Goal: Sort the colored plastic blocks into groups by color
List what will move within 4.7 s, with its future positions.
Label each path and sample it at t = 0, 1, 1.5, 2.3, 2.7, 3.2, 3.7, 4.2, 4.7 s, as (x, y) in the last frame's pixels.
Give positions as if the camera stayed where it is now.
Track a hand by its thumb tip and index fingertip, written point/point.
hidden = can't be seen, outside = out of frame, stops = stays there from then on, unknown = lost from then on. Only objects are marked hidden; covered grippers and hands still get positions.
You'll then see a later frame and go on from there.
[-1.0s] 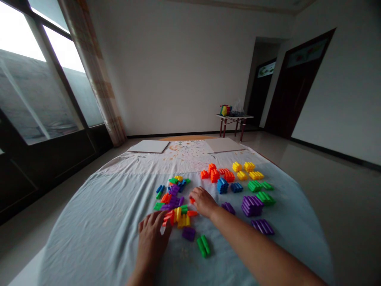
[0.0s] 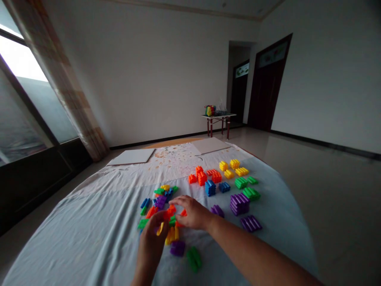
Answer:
orange ridged block: (170, 211) (214, 163) (214, 168) hidden hidden hidden hidden hidden hidden
orange two-ridge block: (183, 213) (183, 213) (183, 213) (183, 213) (185, 212) (187, 211) (199, 166) (208, 167) (209, 172)
right hand: (177, 218)/(168, 206) (215, 169)/(211, 163) (219, 173)/(214, 170) (198, 185)/(196, 180) (184, 221)/(184, 211) (187, 218)/(182, 206) (203, 172)/(196, 164) (212, 172)/(205, 168) (206, 162)/(201, 160)

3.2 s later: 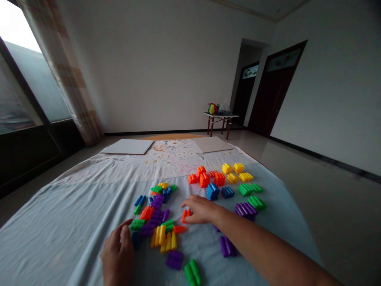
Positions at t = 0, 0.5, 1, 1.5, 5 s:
orange two-ridge block: (186, 215) (204, 166) (210, 167) (212, 173) (212, 173)
right hand: (186, 223)/(181, 209) (207, 174)/(200, 164) (214, 173)/(206, 168) (210, 163)/(204, 160) (215, 160)/(208, 157)

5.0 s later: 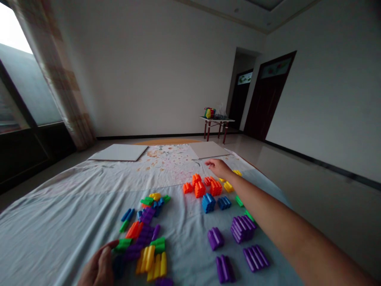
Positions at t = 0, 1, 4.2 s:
small green block: (158, 245) (170, 239) hidden
right hand: (211, 167)/(204, 164) (171, 253)/(166, 242) (277, 212)/(271, 207)

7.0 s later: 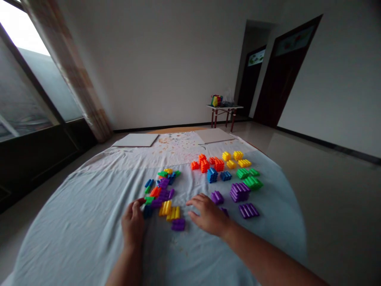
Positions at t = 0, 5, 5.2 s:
right hand: (190, 213)/(185, 207) (238, 156)/(225, 145) (217, 157)/(206, 148)

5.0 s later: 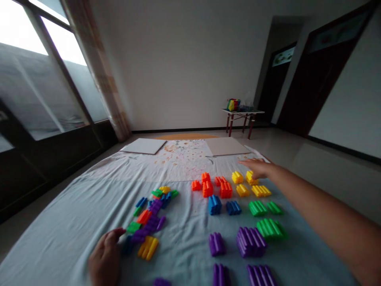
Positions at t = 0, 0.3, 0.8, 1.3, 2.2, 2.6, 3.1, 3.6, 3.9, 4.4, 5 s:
purple ridged block: (139, 236) (139, 236) (139, 236) (139, 236) (139, 236) (139, 236) (148, 274) (155, 282) outside outside outside
purple ridged block: hidden hidden hidden (160, 250) hidden hidden hidden hidden hidden (175, 262) (175, 262)
orange ridged block: (145, 217) (145, 217) (145, 217) (145, 217) (145, 227) (146, 232) (150, 231) stops
yellow two-ridge block: (165, 190) (165, 190) (162, 204) (158, 226) (165, 228) stops
green ridged block: (158, 193) (158, 193) (160, 192) (147, 235) hidden hidden hidden (160, 255) stops
green ridged block: (134, 228) (134, 228) (134, 228) (134, 228) (141, 243) (146, 252) (142, 251) stops
orange ridged block: hidden hidden hidden (145, 225) (159, 216) stops
blue ridged block: (127, 245) (127, 245) hidden hidden (117, 263) (136, 268) stops
left hand: (112, 235)/(121, 234) (115, 234)/(124, 232) (115, 235)/(127, 227) (107, 238)/(122, 227) (86, 245)/(103, 228) (98, 238)/(107, 229) (119, 246)/(119, 232) (118, 245)/(118, 233) (119, 245)/(119, 234) (120, 244)/(120, 231) (120, 243)/(119, 231)
right hand: (251, 180)/(235, 163) (221, 184)/(209, 170) (150, 200)/(159, 189) (142, 246)/(149, 226) (106, 285)/(112, 263) (133, 277)/(133, 256) outside/(132, 276) outside/(148, 280) outside outside outside

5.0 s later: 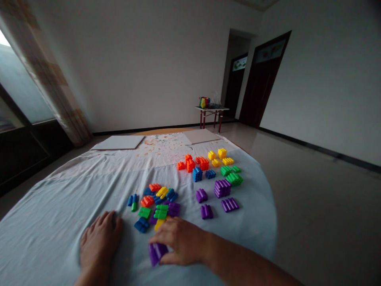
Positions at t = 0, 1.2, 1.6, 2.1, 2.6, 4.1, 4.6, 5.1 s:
purple ridged block: (157, 253) (210, 210) stops
purple ridged block: (173, 209) (173, 209) (173, 209) (168, 222) (178, 218) (175, 215) (175, 215) (175, 218)
right hand: (158, 267)/(149, 243) (215, 217)/(202, 204) (196, 214)/(187, 200) (169, 231)/(162, 215) (178, 228)/(174, 209) (224, 233)/(211, 231) (223, 228)/(210, 223) (186, 225)/(172, 216)

